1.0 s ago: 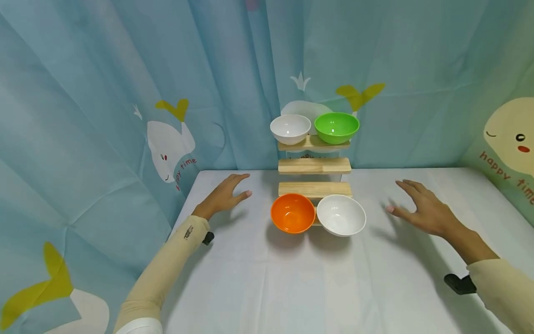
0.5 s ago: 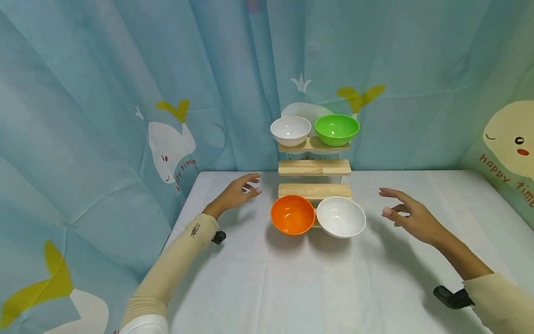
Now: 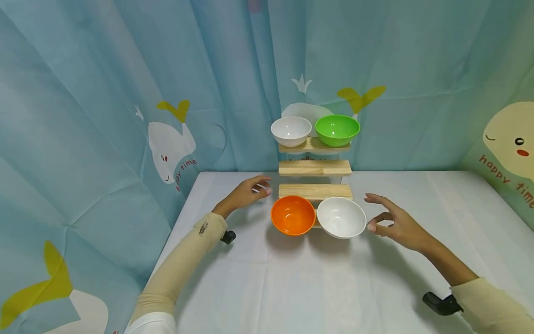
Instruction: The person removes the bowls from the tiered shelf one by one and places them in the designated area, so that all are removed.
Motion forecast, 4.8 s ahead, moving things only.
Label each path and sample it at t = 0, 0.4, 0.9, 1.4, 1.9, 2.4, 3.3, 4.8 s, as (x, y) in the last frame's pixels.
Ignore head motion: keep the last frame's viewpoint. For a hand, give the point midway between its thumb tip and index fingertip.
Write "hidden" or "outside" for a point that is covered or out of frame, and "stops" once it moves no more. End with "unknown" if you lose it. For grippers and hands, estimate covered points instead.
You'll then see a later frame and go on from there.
round white bowl: (341, 218) (341, 218) (341, 218) (341, 218) (342, 218) (342, 218) (343, 219) (330, 243)
left hand: (283, 185) (289, 187) (293, 188) stops
right hand: (375, 211) (367, 213) (365, 217) (361, 219) (359, 219) (359, 218) (360, 218) (349, 243)

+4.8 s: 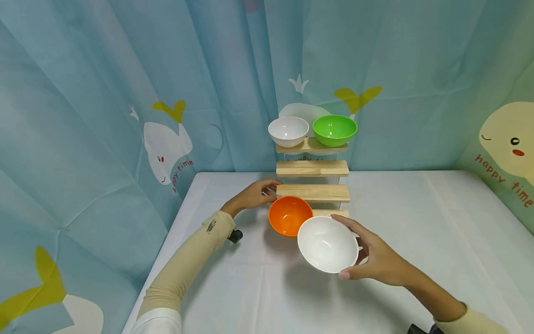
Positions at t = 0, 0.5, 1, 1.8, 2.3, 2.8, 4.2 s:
round white bowl: (328, 244) (305, 261) (291, 270) (276, 271) (266, 269) (261, 267) (256, 268)
right hand: (347, 244) (323, 259) (308, 266) (293, 268) (283, 265) (278, 265) (275, 266)

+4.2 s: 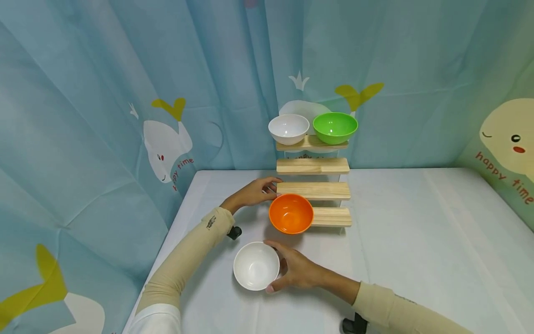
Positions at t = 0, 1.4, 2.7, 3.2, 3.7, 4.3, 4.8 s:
right hand: (275, 264) (306, 273) (312, 213) (309, 215) stops

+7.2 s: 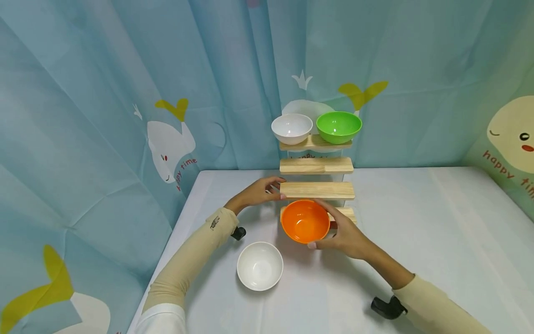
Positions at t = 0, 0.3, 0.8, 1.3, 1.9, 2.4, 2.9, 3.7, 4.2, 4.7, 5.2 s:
orange bowl: (305, 222) (307, 223) (313, 231) (315, 240) (314, 248) (311, 256) (309, 261) (310, 266) stops
right hand: (321, 222) (323, 223) (330, 231) (332, 240) (330, 247) (328, 254) (325, 258) (328, 262) stops

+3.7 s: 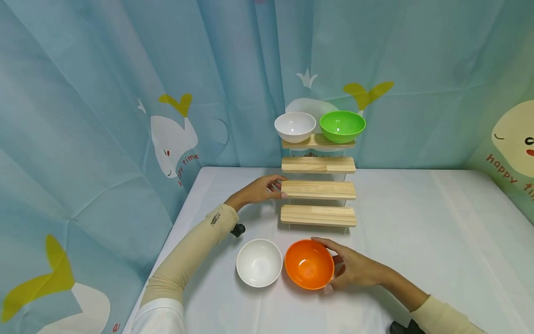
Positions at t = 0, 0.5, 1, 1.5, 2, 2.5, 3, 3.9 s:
right hand: (328, 262) (329, 262) (329, 262) (331, 262) (351, 240) (378, 182) (387, 131) (365, 118)

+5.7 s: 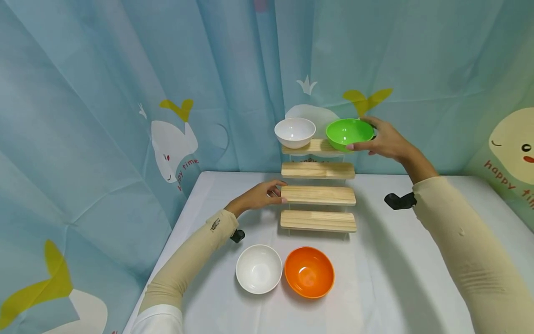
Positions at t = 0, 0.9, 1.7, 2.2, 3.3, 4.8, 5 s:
green bowl: (350, 135) (368, 161) (364, 201) (365, 222) (366, 256) (363, 276) (363, 277)
right hand: (365, 131) (385, 161) (381, 201) (380, 223) (384, 256) (381, 274) (381, 274)

